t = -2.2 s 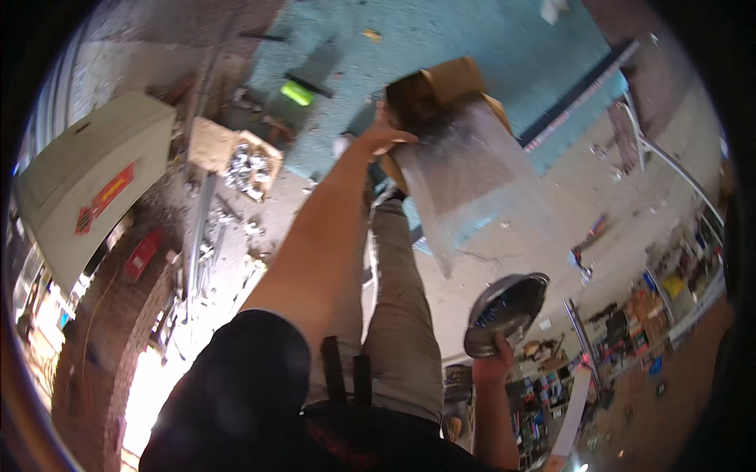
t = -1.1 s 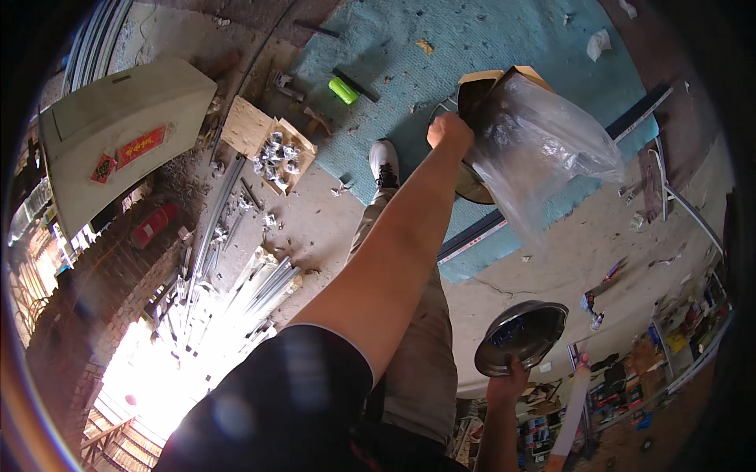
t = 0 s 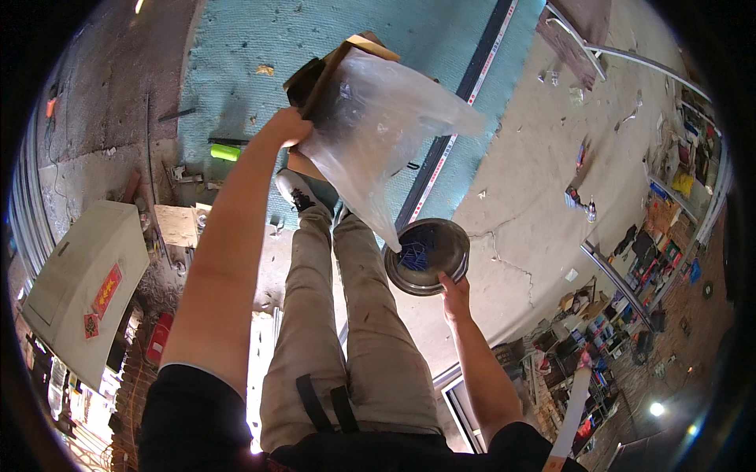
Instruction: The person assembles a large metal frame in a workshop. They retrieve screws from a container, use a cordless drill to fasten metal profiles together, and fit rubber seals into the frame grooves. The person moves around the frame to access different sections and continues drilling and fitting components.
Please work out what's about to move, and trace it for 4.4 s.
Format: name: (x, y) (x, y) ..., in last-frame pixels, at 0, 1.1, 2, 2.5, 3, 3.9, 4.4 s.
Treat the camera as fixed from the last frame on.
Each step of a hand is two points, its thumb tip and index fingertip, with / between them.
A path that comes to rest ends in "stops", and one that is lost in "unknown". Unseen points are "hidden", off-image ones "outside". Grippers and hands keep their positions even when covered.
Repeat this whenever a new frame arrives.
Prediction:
cardboard box with plastic liner: (348, 109) (196, 246) (180, 246) (179, 235) stops
steel bowl of screws: (425, 256) (354, 145) (341, 147) stops
lit cigarette: (572, 415) (572, 415) (572, 415) (572, 415) (572, 415) (489, 428) (418, 208)
left hand: (305, 125)/(302, 120) (216, 253)/(218, 248) (219, 240)/(218, 238) (286, 297)/(279, 288) (303, 350)/(306, 342) outside (474, 300)/(468, 296)
right hand: (441, 274)/(442, 261) (395, 149)/(400, 145) (396, 250)/(404, 245) (380, 277)/(384, 271) (376, 319)/(384, 294) (418, 336)/(418, 328) (459, 329)/(459, 323)

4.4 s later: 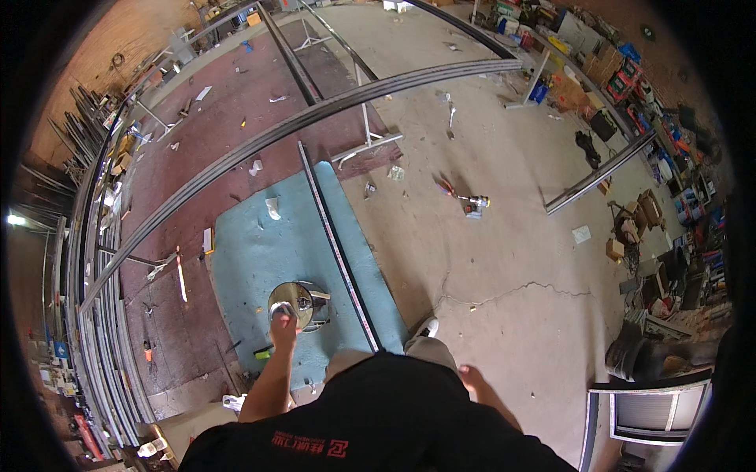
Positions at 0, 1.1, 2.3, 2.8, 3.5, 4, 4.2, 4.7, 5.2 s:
cordless drill: (476, 205) (476, 205) (483, 212) (538, 172) (471, 230) (377, 260) (345, 274) (294, 285) (300, 285)
lit cigarette: (285, 310) (362, 218) hidden (405, 302) (385, 407) (317, 395) (289, 382) (242, 298) (361, 313)
left hand: (295, 318)/(292, 318) (360, 239)/(358, 240) (441, 263)/(429, 267) (423, 296)/(411, 292) (389, 407)/(378, 407) (322, 392)/(304, 389) (288, 380)/(269, 374) (208, 320)/(198, 303) (137, 366)/(168, 310)
right hand: (456, 372)/(459, 369) (504, 268)/(506, 270) (491, 224)/(486, 210) (549, 169)/(553, 151) (466, 242)/(470, 240) (376, 274)/(374, 267) (347, 287)/(340, 280) (288, 301)/(279, 287) (290, 311)/(287, 292)

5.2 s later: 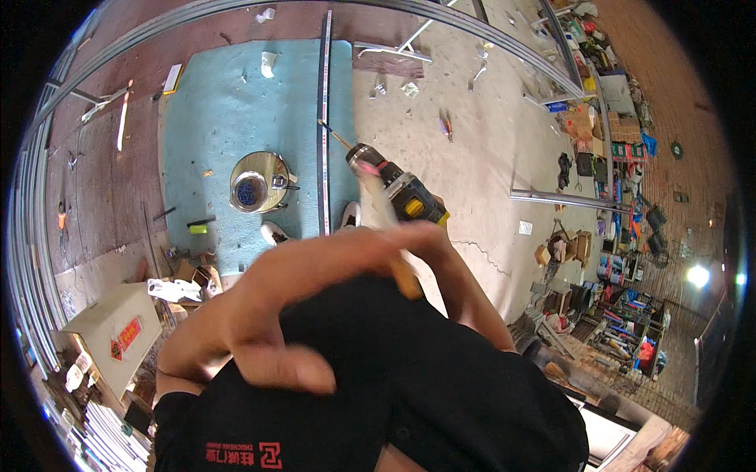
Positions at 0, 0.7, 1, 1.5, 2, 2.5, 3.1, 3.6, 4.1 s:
cordless drill: (402, 191) (407, 170) (396, 179) (403, 240) (406, 250) (433, 243) (447, 210) (468, 214) (468, 153)
lit cigarette: (385, 224) (618, 276) (610, 248) stops
left hand: (321, 409)/(405, 230) (603, 415)/(623, 307) (316, 194)/(301, 167) (250, 204)/(249, 202) (256, 189)/(255, 191) (257, 195)/(255, 195) (351, 62)/(348, 63) (347, 16)/(344, 15) (405, 36)/(402, 40)
right hand: (381, 217)/(388, 194) (397, 187)/(394, 178) (392, 195)/(391, 187) (392, 254)/(401, 248) (398, 262)/(405, 254) (426, 255)/(431, 252) (441, 218)/(448, 219) (459, 218)/(462, 224) (456, 151)/(463, 152)

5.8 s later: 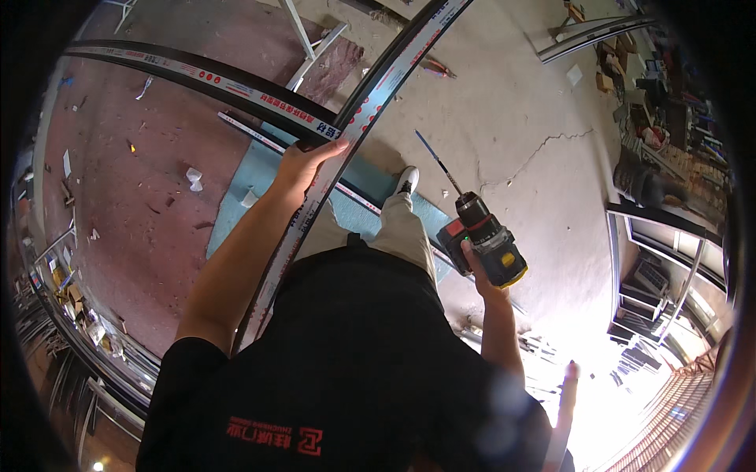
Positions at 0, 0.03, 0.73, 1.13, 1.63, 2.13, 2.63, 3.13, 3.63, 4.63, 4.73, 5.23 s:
cordless drill: (487, 242) (484, 242) (436, 239) (415, 234) (416, 238) (426, 232) (420, 230) (418, 225) (418, 221) (414, 222) stops
long blue screw: (425, 144) (423, 145) (353, 173) (321, 180) (315, 194) (343, 203) (333, 200) (329, 194) (331, 191) (331, 194) (330, 193) hidden
left hand: (343, 141)/(338, 143) (343, 141)/(338, 142) (328, 148)/(327, 143) (323, 149)/(320, 149) (316, 158)/(320, 163) (340, 161)/(332, 153) (328, 148)/(340, 150) (305, 163)/(315, 167) (308, 163)/(324, 171) (310, 165)/(326, 167) (311, 162)/(330, 166) (307, 165)/(321, 166)
right hand: (464, 249)/(474, 234) (461, 250)/(471, 235) (430, 254)/(430, 240) (416, 248)/(404, 233) (403, 247)/(405, 230) (410, 248)/(409, 222) (402, 240)/(406, 223) (404, 231)/(405, 215) (410, 222)/(410, 210) (406, 221)/(406, 209) stops

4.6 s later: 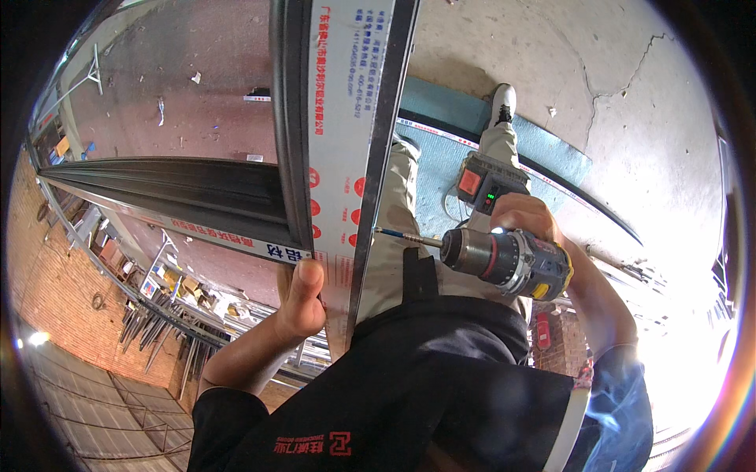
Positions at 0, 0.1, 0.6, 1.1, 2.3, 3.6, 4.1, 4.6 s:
cordless drill: (510, 255) (509, 256) (502, 259) (498, 260) (520, 216) (578, 220) (571, 219) (582, 213)
left hand: (304, 266)/(346, 221) (303, 264)/(349, 222) (300, 270)/(341, 215) (300, 272)/(345, 212) (298, 222)/(320, 183) (364, 165)/(381, 138) (354, 158)/(366, 137) (354, 157)/(355, 136)
right hand: (498, 254)/(498, 232) (497, 253)/(497, 232) (493, 257)/(492, 234) (491, 251)/(488, 230) (520, 202)/(502, 183) (567, 237)/(572, 222) (563, 239)/(567, 222) (577, 236)/(580, 216)

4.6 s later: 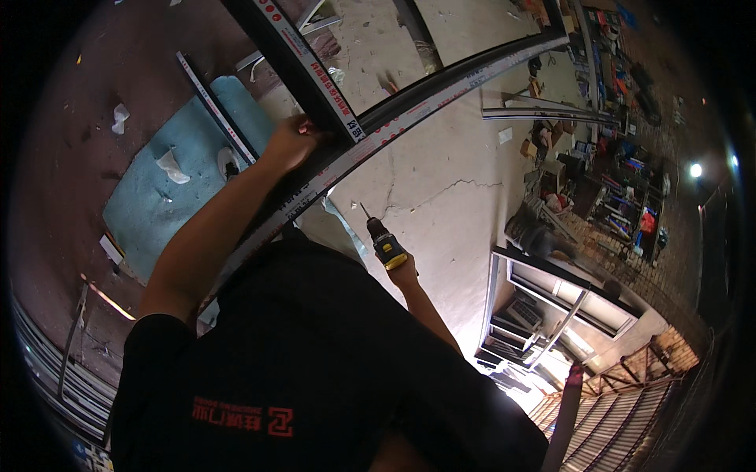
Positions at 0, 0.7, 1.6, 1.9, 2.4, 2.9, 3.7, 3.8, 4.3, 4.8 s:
cordless drill: (386, 245) (381, 241) (458, 283) (420, 314) (384, 341) (384, 323) (421, 302) (420, 297) (379, 275) (350, 229)
left hand: (330, 137)/(321, 131) (304, 134)/(302, 131) (470, 306)/(460, 269) (432, 336)/(403, 314) (386, 369)/(356, 354) (382, 361)/(352, 346) (448, 328)/(417, 319) (449, 323)/(419, 325) (409, 298)/(374, 304) (334, 285)/(324, 282)
right hand: (381, 260)/(384, 247) (376, 254)/(381, 241) (450, 269)/(432, 262) (384, 318)/(378, 296) (345, 332)/(336, 311) (358, 311)/(350, 293) (401, 294)/(387, 281) (398, 288)/(388, 275) (383, 266)/(373, 259) (366, 236)/(359, 228)

